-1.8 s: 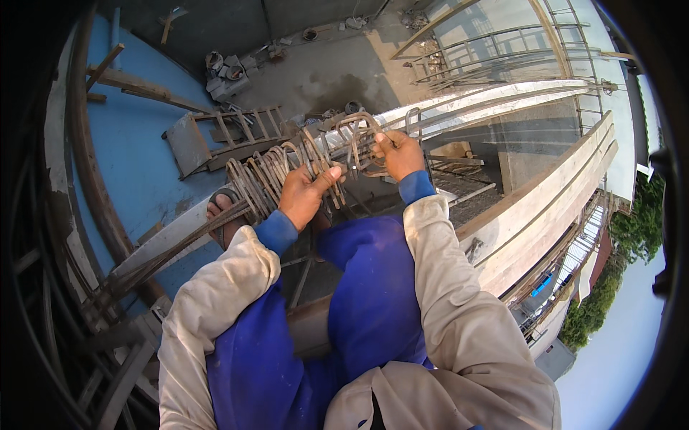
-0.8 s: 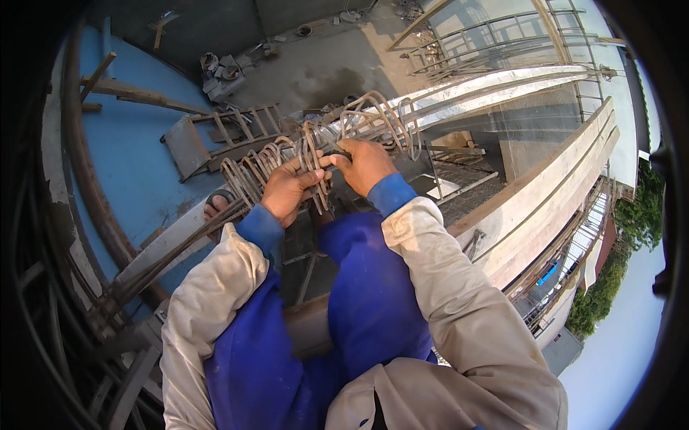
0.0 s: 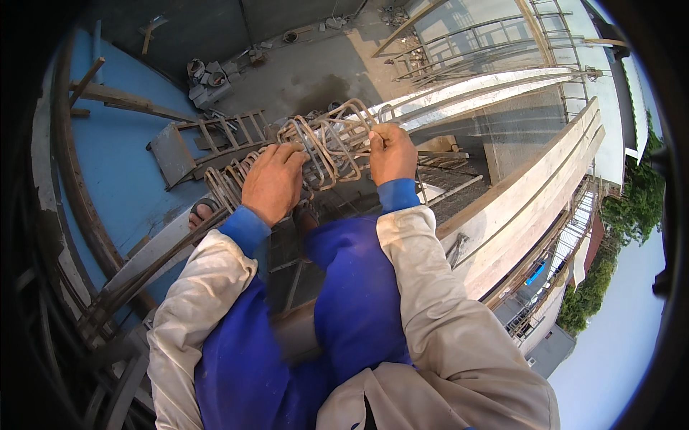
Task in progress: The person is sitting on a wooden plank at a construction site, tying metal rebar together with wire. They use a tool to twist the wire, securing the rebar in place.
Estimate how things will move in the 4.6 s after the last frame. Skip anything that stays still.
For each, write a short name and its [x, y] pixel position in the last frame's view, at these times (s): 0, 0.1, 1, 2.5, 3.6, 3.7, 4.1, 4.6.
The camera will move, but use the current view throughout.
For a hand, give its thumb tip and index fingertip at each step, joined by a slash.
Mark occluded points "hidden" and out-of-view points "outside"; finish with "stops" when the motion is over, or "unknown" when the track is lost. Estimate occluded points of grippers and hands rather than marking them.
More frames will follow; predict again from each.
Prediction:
bunch of rebar stirrups: [289, 163] [292, 163] [304, 158] [300, 170] [294, 184] [292, 186] [289, 189] [298, 190]
grey rectangular rebar stirrup: [388, 120] [389, 125] [384, 130] [427, 113] stops
rusty rectangular rebar stirrup: [357, 127] [361, 128] hidden [351, 149] [393, 120] [408, 117] stops
left hand: [293, 173]/[304, 156] [306, 175]/[319, 156] [326, 149]/[351, 136] [299, 145]/[316, 140] [286, 162]/[303, 155] [287, 161]/[306, 153] [285, 167]/[305, 159] [303, 175]/[306, 161]
right hand: [369, 137]/[377, 132] [390, 135]/[398, 133] [378, 146]/[386, 148] [380, 158]/[385, 153] [376, 125]/[378, 114] [336, 127]/[330, 116] [337, 122]/[323, 120] [334, 122]/[318, 120]

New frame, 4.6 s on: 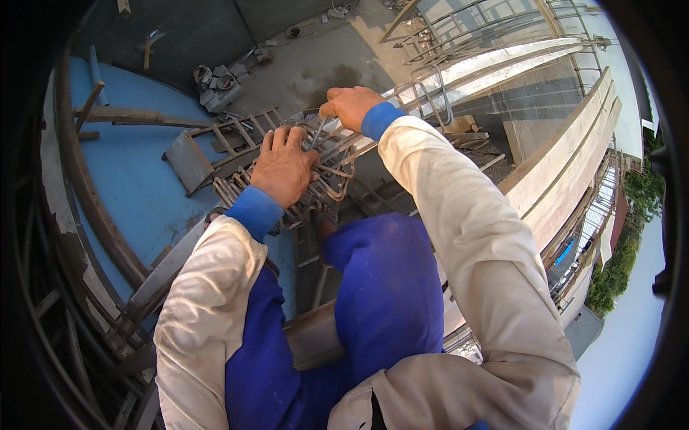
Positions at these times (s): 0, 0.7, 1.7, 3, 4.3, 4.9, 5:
bunch of rebar stirrups: [307, 190] [298, 192] [276, 176] stops
rectangular rebar stirrup: [328, 134] [416, 111] [411, 103] [421, 111] [407, 108] stops
left hand: [311, 175]/[313, 160] [307, 168]/[325, 154] [204, 212]/[205, 197] [408, 134]/[415, 125] [192, 359]/[199, 322] [224, 333]/[228, 320] [216, 320]/[219, 305]
right hand: [339, 115]/[323, 115] [406, 85]/[394, 84] [414, 112]/[417, 107] [407, 136]/[408, 136] [369, 245]/[374, 217] [359, 269]/[364, 250] [356, 268]/[361, 251]

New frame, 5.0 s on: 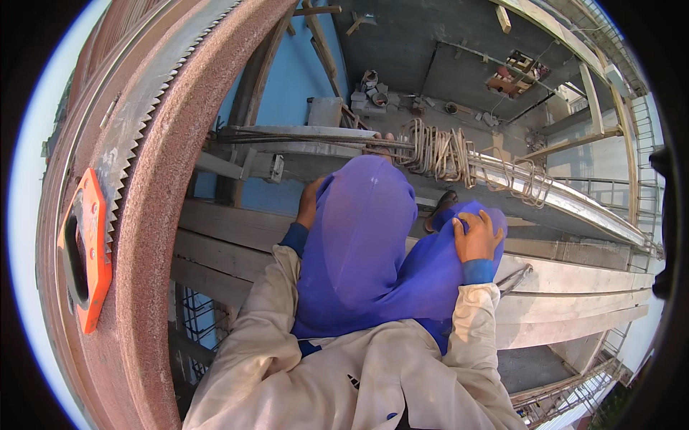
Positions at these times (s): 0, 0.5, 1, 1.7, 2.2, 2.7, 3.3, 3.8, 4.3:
long steel rebar rod: [490, 160] [490, 160] [495, 164] [392, 141] [387, 140] [380, 137] stops
left hand: [329, 179]/[337, 177] [379, 139]/[382, 138] [352, 139]/[351, 134] [373, 148]/[368, 148] [376, 136]/[374, 136] [377, 137]/[375, 136] [375, 136]/[372, 135] stops
right hand: [456, 222]/[463, 217] [476, 209]/[474, 211] [471, 201]/[468, 204] [430, 141]/[432, 139] [411, 144]/[409, 136] [389, 142]/[390, 140] [384, 139]/[384, 140] [380, 134]/[381, 137] [380, 132]/[381, 134]

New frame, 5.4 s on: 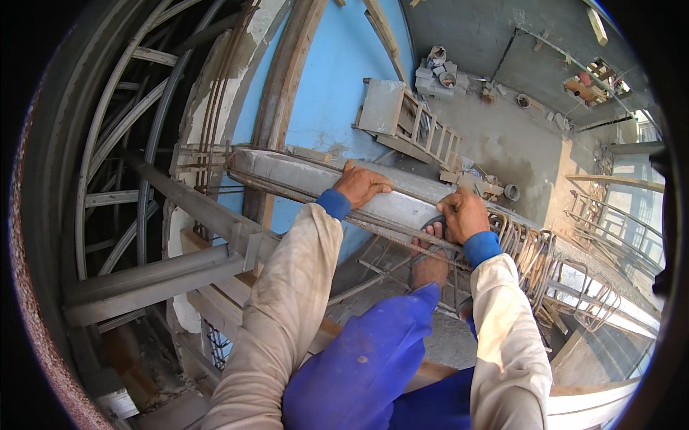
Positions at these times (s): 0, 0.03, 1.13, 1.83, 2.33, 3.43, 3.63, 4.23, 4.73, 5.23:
long steel rebar rod: [418, 199] [418, 200] [417, 191] [407, 198] [416, 199] [416, 193] [435, 202] [458, 213] [411, 197] [424, 206]
left hand: [387, 189]/[387, 187] [386, 188]/[386, 186] [409, 191]/[389, 189] [385, 191]/[379, 190] [394, 191]/[386, 189] [388, 193]/[389, 170] [421, 196]/[410, 195] [449, 213]/[442, 207] [410, 201]/[402, 196] [410, 202]/[400, 198]
right hand: [443, 208]/[443, 206] [442, 207]/[443, 205] [417, 219]/[427, 206] [419, 212]/[423, 208] [434, 210]/[437, 209] [507, 260]/[507, 254] [506, 252]/[505, 246] [468, 223]/[470, 213] [405, 201]/[412, 197] [441, 226]/[443, 212]

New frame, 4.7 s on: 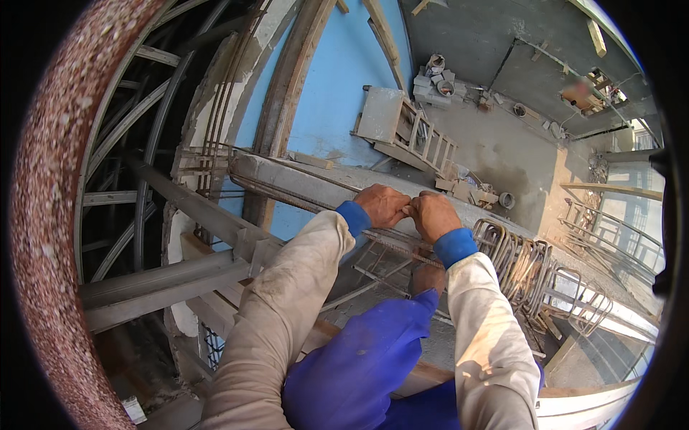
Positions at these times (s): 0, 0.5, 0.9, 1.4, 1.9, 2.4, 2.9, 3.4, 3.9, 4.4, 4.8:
long steel rebar rod: [412, 206] [425, 216] [435, 220] stops
long steel rebar rod: [407, 250] [407, 250] [411, 254] [419, 255] [436, 270] [436, 270] [436, 270] [436, 270] [435, 261] [434, 253] [431, 259]
left hand: [411, 210]/[403, 206] [411, 211]/[401, 207] [360, 216]/[344, 222] [362, 217]/[359, 217] [405, 244]/[406, 232] [428, 284]/[417, 293] [414, 381]/[403, 392] outside [453, 272]/[444, 259] [441, 254]/[429, 250] [430, 260]/[423, 256]
right hand: [406, 210]/[413, 206] [441, 234]/[443, 221] [458, 279]/[458, 263] [537, 305]/[544, 291] [537, 382]/[550, 378] [539, 383]/[547, 377] [539, 385]/[546, 378] [539, 384]/[548, 379] [539, 386]/[548, 379] [569, 356]/[569, 346] [443, 273]/[445, 265]

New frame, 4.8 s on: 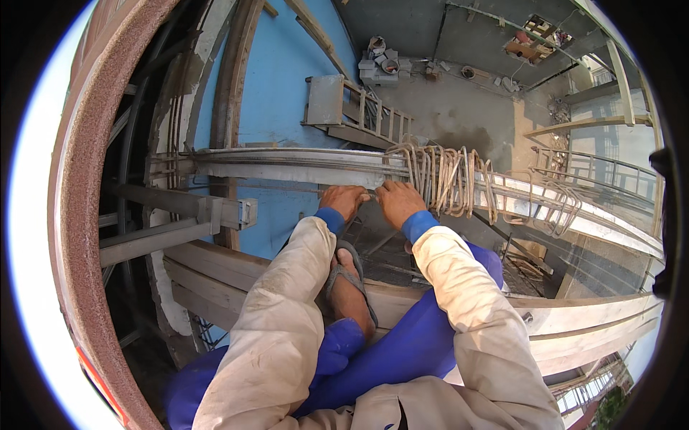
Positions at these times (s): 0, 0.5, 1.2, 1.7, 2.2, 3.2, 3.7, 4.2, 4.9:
long steel rebar rod: [370, 193] [374, 195] [338, 196] [330, 202] [304, 193] [299, 194] [309, 199] [321, 202] [326, 194]
left hand: [367, 193]/[362, 193] [367, 200]/[365, 197] [285, 188]/[289, 187] [303, 195]/[296, 198] [281, 188]/[280, 190] [282, 185]/[281, 188] [283, 188]/[281, 190] [281, 196]/[280, 203] outside
right hand: [381, 200]/[382, 194] [381, 199]/[380, 199] [359, 200]/[363, 196] [349, 203]/[349, 202] [332, 202]/[340, 204] [329, 208]/[332, 206] [339, 209]/[340, 206] [347, 202]/[346, 202] [343, 198]/[345, 198]

